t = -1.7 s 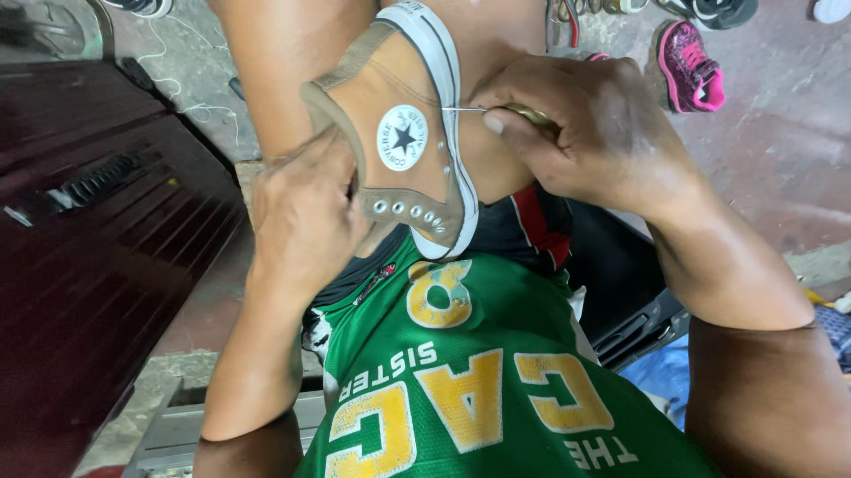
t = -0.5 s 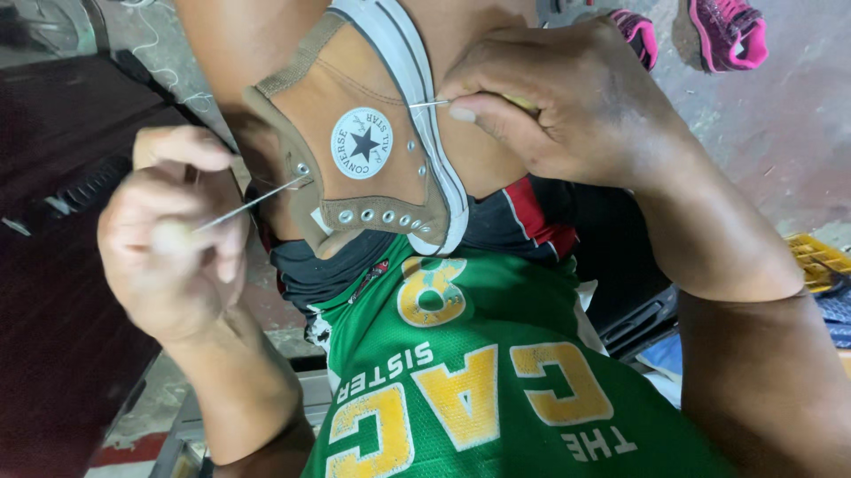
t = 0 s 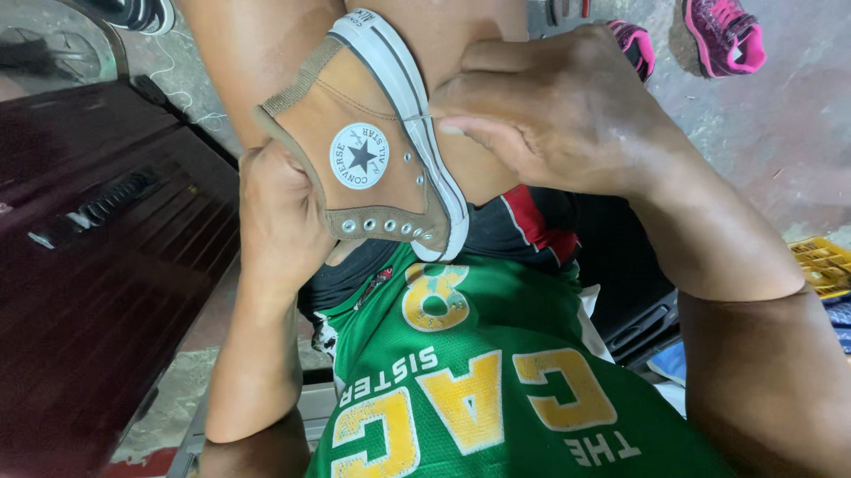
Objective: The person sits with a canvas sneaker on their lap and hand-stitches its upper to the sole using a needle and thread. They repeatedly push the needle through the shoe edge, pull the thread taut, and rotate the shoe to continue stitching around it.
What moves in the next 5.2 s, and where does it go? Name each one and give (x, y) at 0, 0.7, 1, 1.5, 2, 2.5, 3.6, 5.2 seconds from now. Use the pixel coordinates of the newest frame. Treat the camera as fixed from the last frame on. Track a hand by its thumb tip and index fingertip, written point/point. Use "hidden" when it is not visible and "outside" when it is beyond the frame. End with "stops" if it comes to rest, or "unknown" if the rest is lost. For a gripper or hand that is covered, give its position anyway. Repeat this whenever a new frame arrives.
tan high-top canvas sneaker: (370, 146) (371, 145) (373, 143) (373, 145) (400, 143) (398, 145) (407, 145) (390, 144)
stitching awl with yellow handle: (465, 119) (457, 121) (462, 121) (470, 123) (503, 156) (490, 131) (549, 131) hidden
white sewing thread: (242, 162) (241, 166) (312, 149) (447, 117) (468, 87) (457, 107) (481, 80) (514, 79)
left hand: (351, 152)/(352, 148) (375, 164)/(362, 147) (377, 163)/(368, 147) (283, 164)/(269, 131) (409, 141)/(410, 117) (411, 145)/(417, 111) (426, 142)/(425, 120) (465, 187)/(360, 50)
right hand: (442, 132)/(445, 109) (456, 148)/(453, 129) (410, 136)/(443, 123) (480, 131)/(468, 105) (480, 127)/(455, 170) (512, 155)/(481, 121) (549, 121)/(528, 139) (813, 1)/(807, 3)

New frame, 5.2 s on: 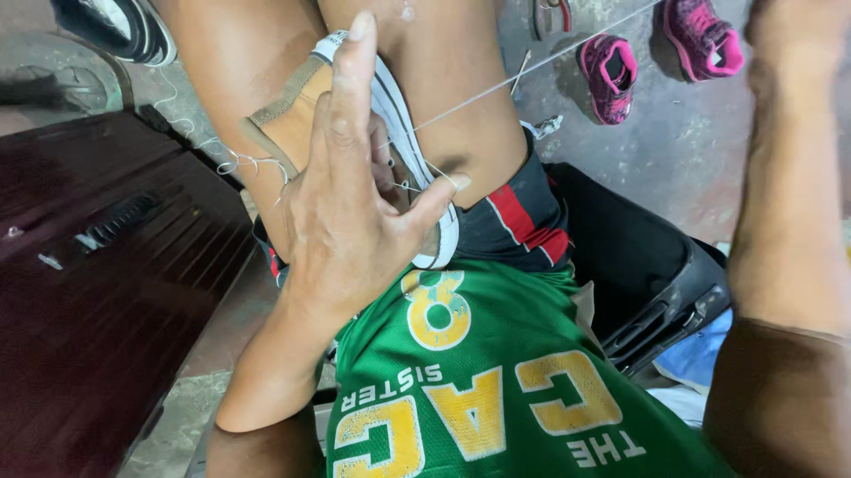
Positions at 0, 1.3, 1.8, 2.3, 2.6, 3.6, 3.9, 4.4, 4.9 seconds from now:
tan high-top canvas sneaker: (378, 146) (364, 151) (366, 148) (362, 153) (364, 153) (367, 167) (362, 162) (375, 155) (366, 158)
stitching awl with yellow handle: hidden (451, 139) (449, 129) (473, 131) (490, 139) (349, 75) (464, 65) (621, 53) (489, 149)
white sewing thread: (499, 88) (433, 125) (260, 167) (370, 147) (432, 135) (439, 21) (447, 29) (470, 71) (470, 71)
left hand: (453, 189)/(342, 55) (295, 169)/(268, 220) (193, 198)/(186, 222) (341, 178)/(322, 178) (340, 187)/(312, 178) (355, 148)/(354, 134) (343, 196)/(331, 185) (366, 169)/(361, 140) (351, 167)/(361, 140)
right hand: (780, 3)/(774, 6) (392, 188)/(417, 88) (400, 183)/(427, 66) (430, 188)/(439, 84) (449, 150)/(468, 140) (288, 62)/(329, 75) (340, 75)/(352, 70) outside/(583, 28) (456, 141)/(422, 112)

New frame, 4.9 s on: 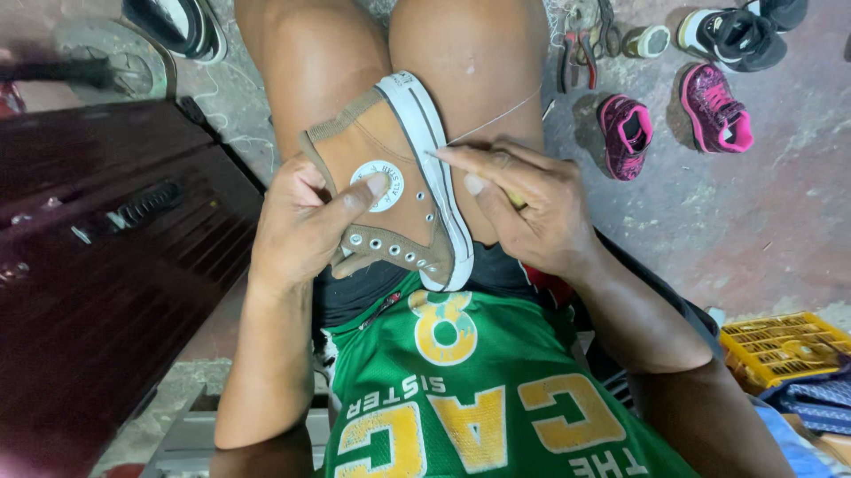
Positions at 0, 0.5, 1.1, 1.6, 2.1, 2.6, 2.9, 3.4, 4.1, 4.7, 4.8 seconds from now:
tan high-top canvas sneaker: (391, 181) (391, 182) (402, 179) (385, 171) (394, 178) (419, 191) (415, 198) (420, 190) (408, 181) (414, 185) (415, 184)
stitching awl with yellow handle: (500, 189) (500, 196) (490, 194) (501, 184) (512, 175) (522, 165) (514, 173) (519, 171) (485, 160) (532, 156) (540, 156)
white sewing thread: (492, 122) (492, 122) (492, 122) (492, 122) (415, 160) (330, 202) hidden hidden hidden hidden hidden
left hand: (377, 186)/(389, 164) (381, 191)/(392, 170) (400, 189)/(402, 169) (391, 174)/(393, 145) (389, 180)/(390, 166) (253, 234)/(252, 216) (349, 203)/(350, 196) (366, 175)/(378, 147) (399, 180)/(403, 161) (400, 185)/(399, 180) (392, 179)/(395, 177)
right hand: (472, 177)/(447, 149) (473, 180)/(450, 156) (490, 188)/(456, 150) (476, 182)/(444, 156) (455, 176)/(436, 146) (494, 163)/(490, 151) (493, 171)/(485, 160) (475, 174)/(474, 161) (469, 160)/(460, 144) (447, 168)/(485, 163) (446, 163)/(497, 160)

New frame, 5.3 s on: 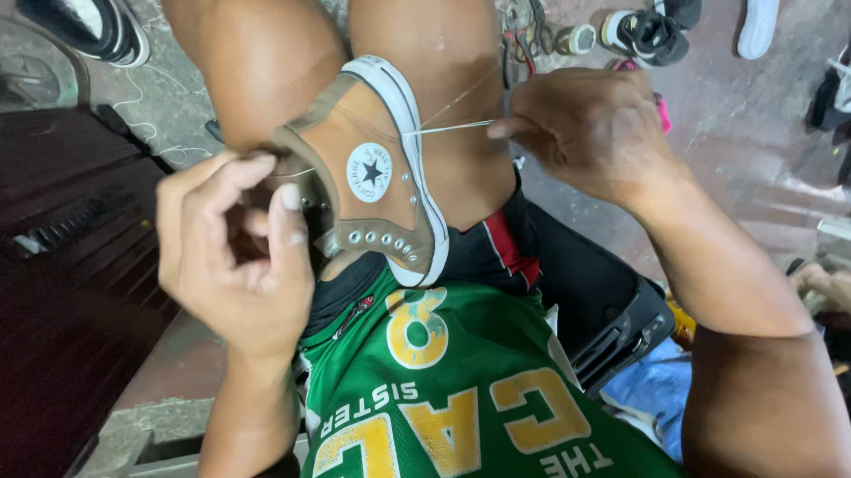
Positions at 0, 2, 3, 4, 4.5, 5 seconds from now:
tan high-top canvas sneaker: (376, 170) (401, 169) (374, 169) (374, 169) stops
stitching awl with yellow handle: (532, 129) (609, 84) (554, 139) (472, 153) (473, 144) (500, 142)
white sewing thread: (449, 129) (440, 188) (469, 141) (432, 135) (443, 151) (456, 126)
left hand: (299, 183)/(284, 169) (484, 220)/(402, 65) (311, 190)/(313, 184) (325, 199)/(323, 174) (337, 181)/(316, 206) (382, 179)/(353, 135)
right hand: (487, 134)/(526, 124) (646, 44)/(596, 35) (551, 160)/(538, 88) (440, 214)/(462, 67) (425, 182)/(452, 128) (501, 102)/(494, 115)

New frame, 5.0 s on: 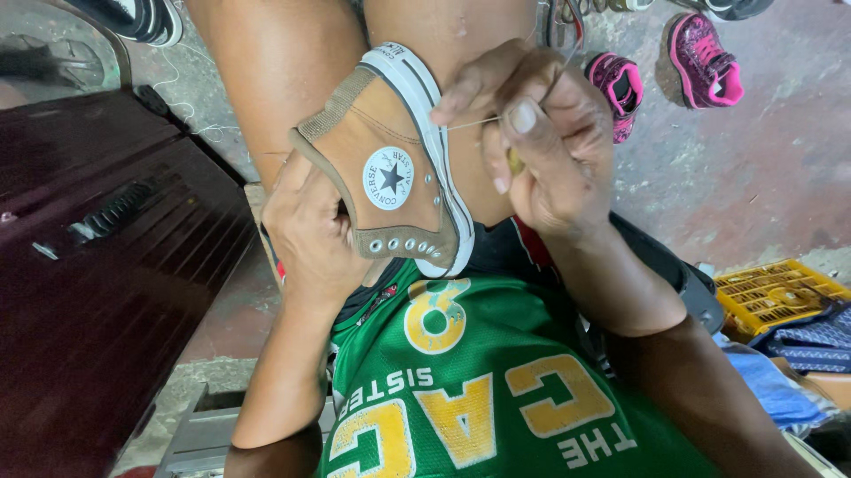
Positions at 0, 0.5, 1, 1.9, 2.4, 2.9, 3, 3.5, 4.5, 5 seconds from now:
tan high-top canvas sneaker: (392, 167) (383, 167) (378, 168) (391, 167) (390, 167) (397, 163) (395, 163) (376, 150) (396, 178) (393, 178)
stitching awl with yellow handle: (513, 153) (436, 131) (469, 145) (516, 165) (511, 166) (494, 156) hidden hidden (490, 119) (465, 125)
white sewing thread: (473, 123) (492, 45) (479, 13) (497, 65) (497, 65) (497, 65) (497, 65) (497, 65) hidden hidden
left hand: (395, 181)/(364, 137) (374, 185)/(365, 192) (354, 185)/(350, 184) (372, 172)/(382, 147) (372, 174)/(382, 140) (390, 172)/(392, 142) (391, 181)/(387, 140) (382, 156)/(386, 135) (340, 176)/(337, 177) (320, 180)/(342, 166)
right hand: (514, 110)/(508, 123) (377, 117)/(413, 134) (333, 40)/(381, 67) (479, 148)/(453, 118) (479, 148)/(449, 116) (499, 159)/(457, 112) (505, 164)/(465, 121) (478, 129)/(448, 102) (465, 137)/(474, 123) (483, 153)/(478, 123)

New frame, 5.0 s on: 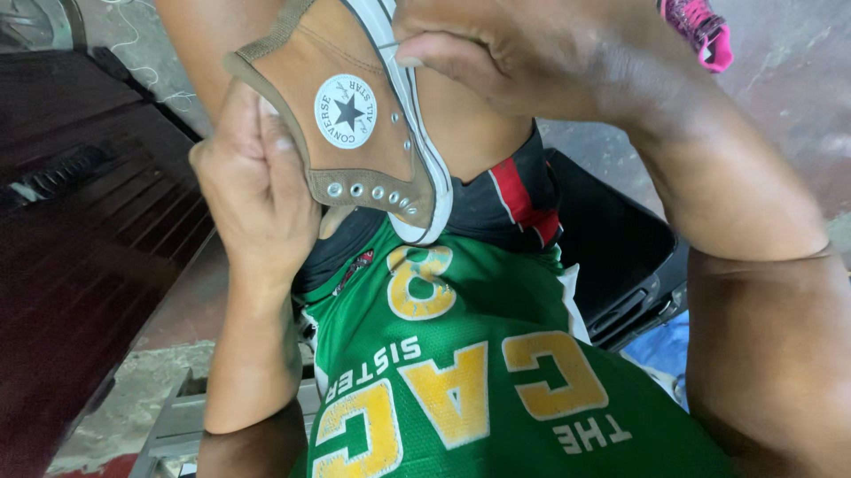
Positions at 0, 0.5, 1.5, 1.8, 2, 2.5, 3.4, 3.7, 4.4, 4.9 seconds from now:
tan high-top canvas sneaker: (355, 112) (355, 112) (363, 102) (356, 100) (365, 102) (412, 115) (379, 104) (367, 94) (365, 102) (358, 103)
stitching awl with yellow handle: (432, 42) (425, 45) (543, 14) (584, 4) (566, 44) hidden hidden hidden (505, 59) (446, 50)
white sewing thread: hidden hidden (435, 33) (451, 20) (451, 42) (451, 28) outside (440, 28) (442, 44) (213, 134)
left hand: (267, 109)/(296, 97) (360, 113)/(362, 105) (336, 100)/(345, 95) (250, 116)/(248, 84) (313, 115)/(286, 72) (387, 31)/(383, 20) (418, 122)/outside (427, 111)/outside (297, 138)/(293, 139) (123, 141)/(120, 206)
right hand: (453, 76)/(448, 42) (459, 69)/(456, 30) (434, 46)/(509, 19) (524, 14)/(604, 12) (522, 48)/(589, 47) (452, 116)/(486, 63) unknown

